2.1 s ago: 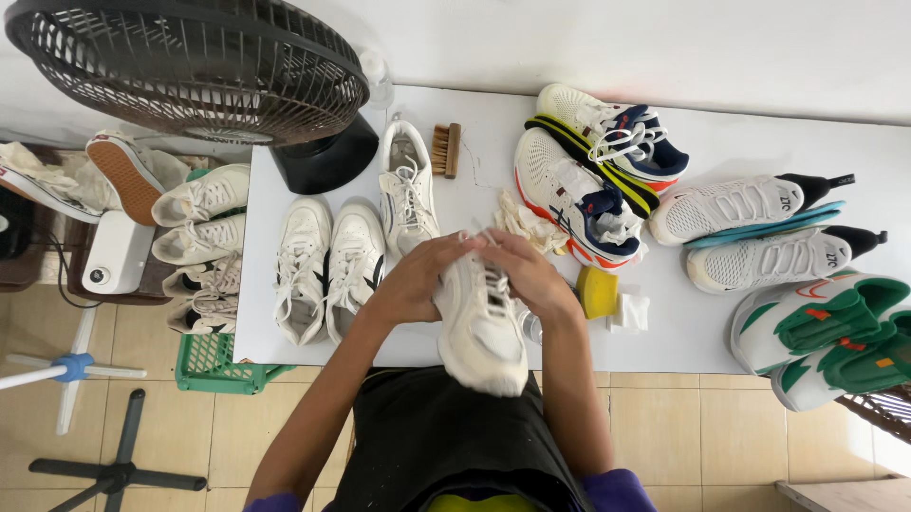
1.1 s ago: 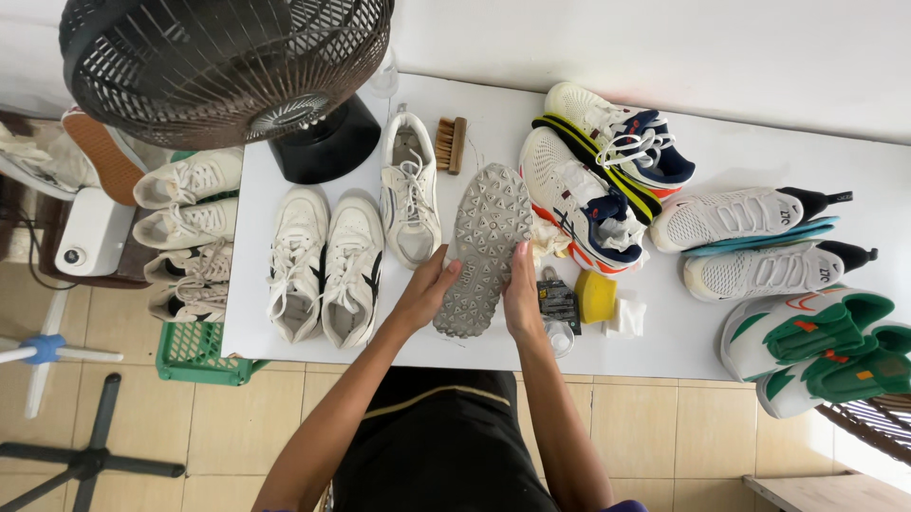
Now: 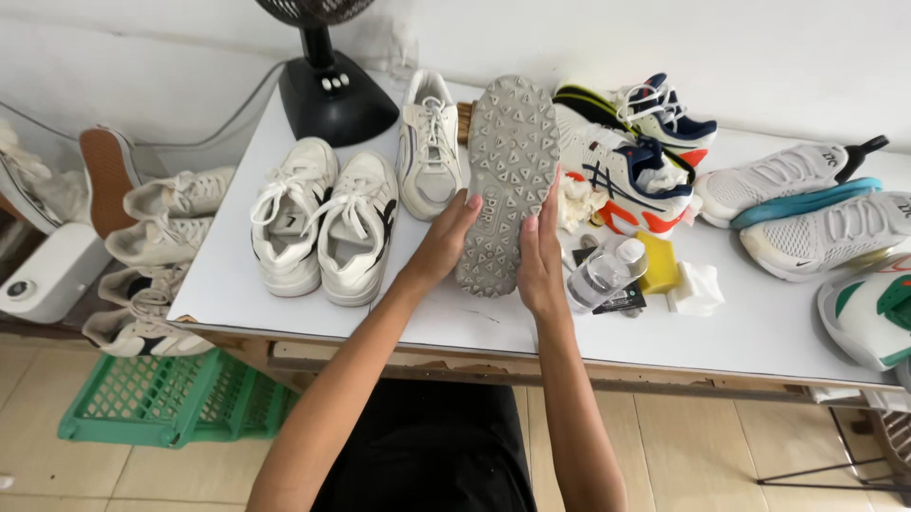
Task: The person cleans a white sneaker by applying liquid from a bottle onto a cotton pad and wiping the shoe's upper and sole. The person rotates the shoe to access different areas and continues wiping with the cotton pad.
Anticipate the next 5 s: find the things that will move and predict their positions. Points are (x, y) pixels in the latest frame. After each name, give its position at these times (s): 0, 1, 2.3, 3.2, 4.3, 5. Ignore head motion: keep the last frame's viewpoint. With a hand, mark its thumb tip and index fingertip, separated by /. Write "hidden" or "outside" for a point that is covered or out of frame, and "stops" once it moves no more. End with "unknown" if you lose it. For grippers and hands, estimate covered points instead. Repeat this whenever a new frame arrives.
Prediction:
white and gray mesh sneaker: (508, 185) (495, 218) (485, 217) (484, 217) (492, 262) (496, 256)
left hand: (490, 194)/(498, 189) (465, 238)/(481, 174) (484, 250)/(480, 170) (479, 244)/(481, 180) (499, 275)/(481, 212) (465, 306)/(468, 255)
right hand: (535, 219)/(559, 173) (518, 266)/(530, 215) (509, 275)/(529, 221) (510, 273)/(528, 218) (489, 265)/(547, 242) (460, 327)/(469, 274)

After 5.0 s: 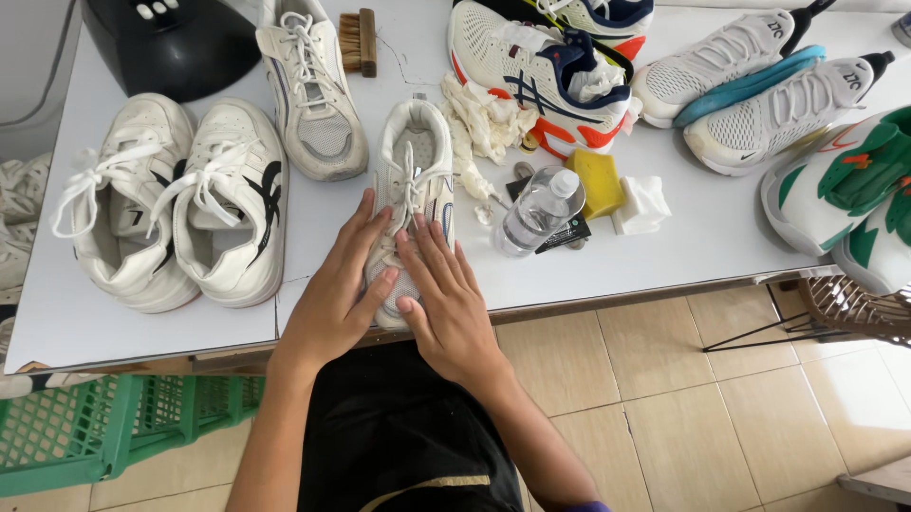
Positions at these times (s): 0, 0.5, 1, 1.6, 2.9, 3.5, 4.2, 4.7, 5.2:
white and gray mesh sneaker: (414, 199) (408, 216) stops
small white cotton pad: hidden hidden (463, 206) (499, 210) hidden (549, 265) (478, 253) (497, 243) (489, 245)
clear plastic bottle with white cap: (539, 210) (539, 210) (539, 210) (529, 198) (524, 197) (537, 188) (531, 219) (582, 229) (578, 237)
left hand: (398, 278)/(393, 218) (400, 279)/(392, 219) (467, 225)/(468, 200) (511, 222)/(490, 215) (561, 223)/(549, 223) (557, 285)/(541, 285) (491, 274)/(482, 260) (502, 272)/(501, 245) (497, 276)/(497, 262)
right hand: (397, 305)/(399, 241) (486, 251)/(484, 222) (475, 216)/(471, 208) (534, 168)/(537, 150) (559, 171)/(558, 171) (573, 153)/(546, 147) (499, 259)/(532, 187) (564, 243)/(516, 238) (564, 263)/(506, 250)

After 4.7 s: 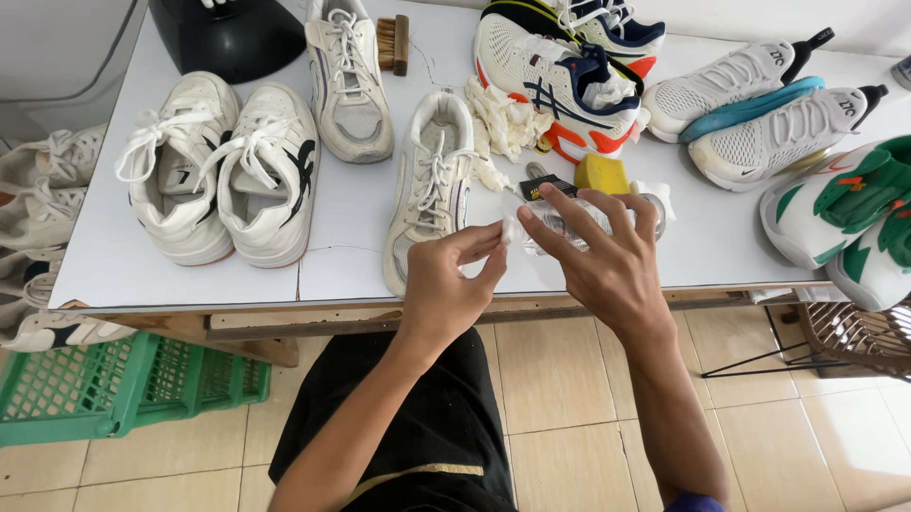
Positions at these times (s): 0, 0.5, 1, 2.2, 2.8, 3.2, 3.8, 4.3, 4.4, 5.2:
white and gray mesh sneaker: (431, 188) (431, 188) (431, 188) (431, 188) (431, 188) (431, 188) (383, 172) (512, 149) (487, 182) (395, 152)
small white cotton pad: (508, 229) (500, 234) (497, 205) hidden (446, 260) (476, 244) (488, 233) (492, 222) (492, 221) (500, 200)
clear plastic bottle with white cap: (587, 220) (581, 233) (530, 227) (572, 182) stops
left hand: (511, 255)/(512, 232) (505, 263)/(506, 251) (510, 224)/(505, 214) (459, 303)/(460, 299) (451, 275)/(443, 265) (408, 303)/(381, 249) (484, 168)/(473, 129) (514, 216)/(480, 184) (476, 241)/(461, 215) (407, 263)/(427, 219)
right hand: (569, 236)/(526, 226) (568, 259)/(515, 240) (500, 243)/(534, 194) (502, 217)/(509, 192) (459, 255)/(446, 250) (481, 253)/(481, 243) (483, 240)/(496, 252) (533, 215)/(521, 215) (536, 214)/(521, 206) (498, 209)/(511, 212)

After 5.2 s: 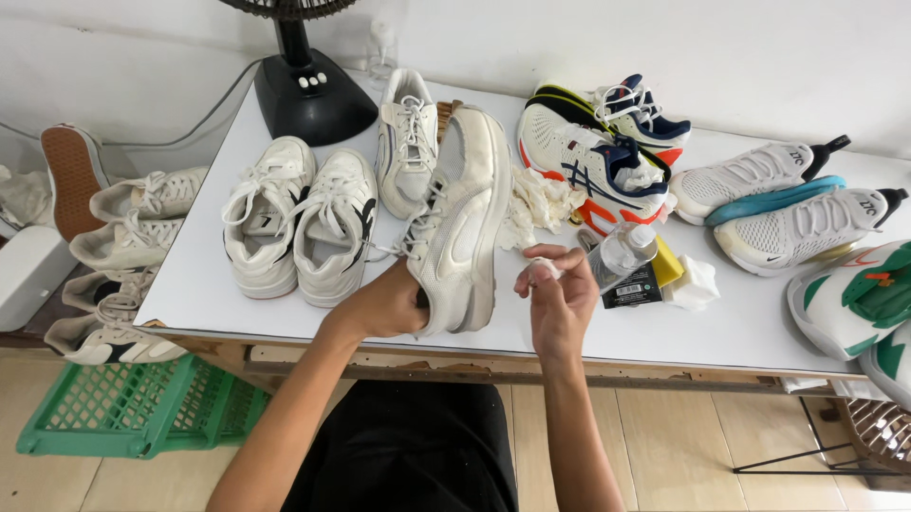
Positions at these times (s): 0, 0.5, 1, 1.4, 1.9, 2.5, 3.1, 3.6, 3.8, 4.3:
white and gray mesh sneaker: (461, 220) (485, 256) (491, 254) (483, 249) (479, 240) (478, 238) (467, 235) (477, 242) (479, 242) (488, 246)
small white cotton pad: (542, 267) (568, 167) (565, 169) (557, 208) (500, 270) (537, 290) (483, 309) (589, 209) (555, 153) (544, 151)
left hand: (450, 317)/(472, 278) (430, 345)/(448, 334) (440, 343)/(460, 320) (440, 333)/(460, 314) (452, 319)/(470, 303) (455, 318)/(477, 285) (450, 327)/(469, 283) (455, 326)/(480, 281) (445, 335)/(466, 311) (445, 335)/(459, 318)
right hand: (540, 275)/(552, 279) (564, 183)/(572, 170) (573, 176)/(568, 168) (562, 210)/(557, 212) (501, 275)/(501, 279) (535, 300)/(531, 298) (485, 315)/(486, 314) (612, 215)/(596, 210) (567, 161)/(565, 158) (550, 154)/(547, 155)

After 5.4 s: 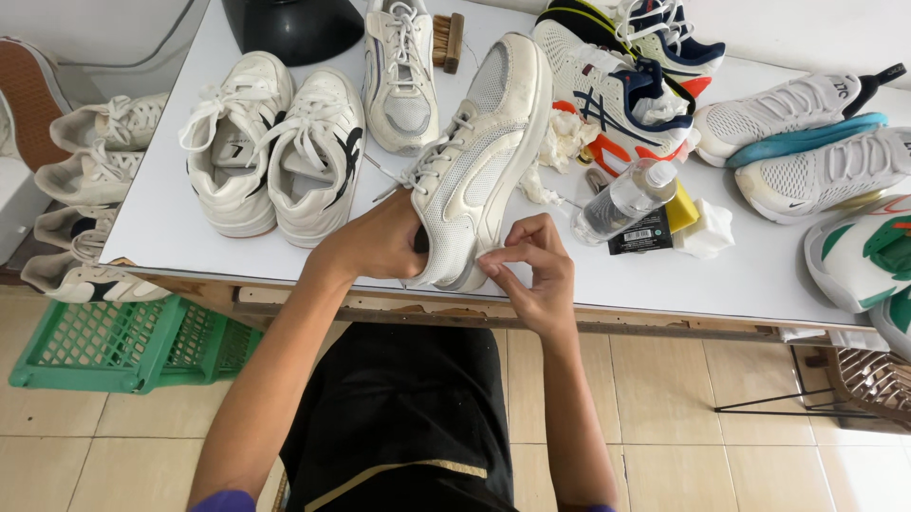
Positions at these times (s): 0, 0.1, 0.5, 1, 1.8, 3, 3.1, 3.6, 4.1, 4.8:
small white cotton pad: (481, 262) (490, 259) (487, 203) (477, 281) (479, 275) (457, 293) (463, 300) (492, 217) (477, 274) (487, 210)
right hand: (483, 270)/(484, 266) (492, 266)/(493, 265) (490, 213)/(488, 209) (480, 292)/(476, 298) (482, 284)/(480, 291) (461, 300)/(451, 311) (465, 315)/(460, 318) (501, 219)/(497, 220) (482, 282)/(480, 286) (495, 217)/(493, 219)

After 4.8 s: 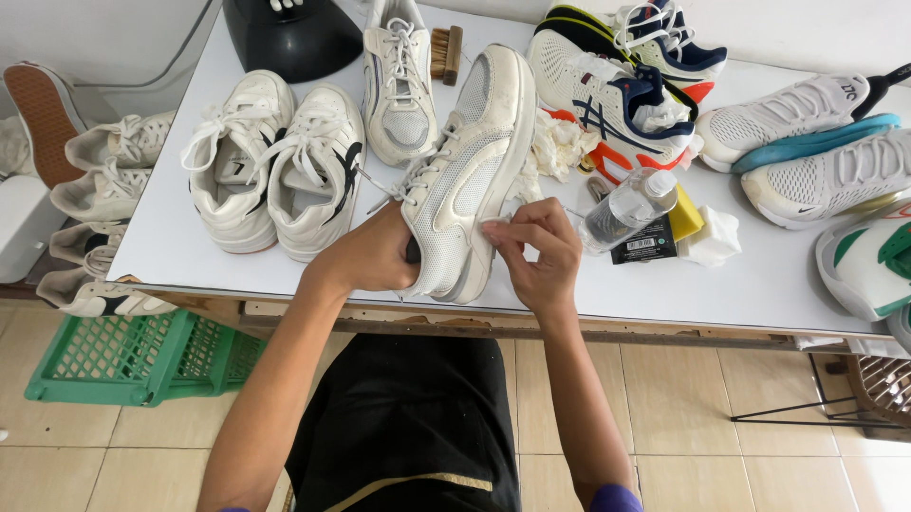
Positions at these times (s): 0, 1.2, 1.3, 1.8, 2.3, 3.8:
white and gray mesh sneaker: (467, 178) (579, 281) (570, 270) (524, 224) (507, 194) (459, 207)
small white cotton pad: (483, 226) (603, 406) (596, 385) (528, 309) (520, 261) (492, 275)
left hand: (444, 275)/(468, 224) (451, 414)/(467, 409) (460, 404)/(479, 393) (459, 336)/(511, 289) (445, 310)/(489, 253) (464, 272)/(432, 294)
right hand: (490, 233)/(488, 235) (626, 404)/(630, 409) (616, 383)/(642, 385) (522, 319)/(538, 313) (524, 265)/(528, 263) (492, 281)/(495, 276)

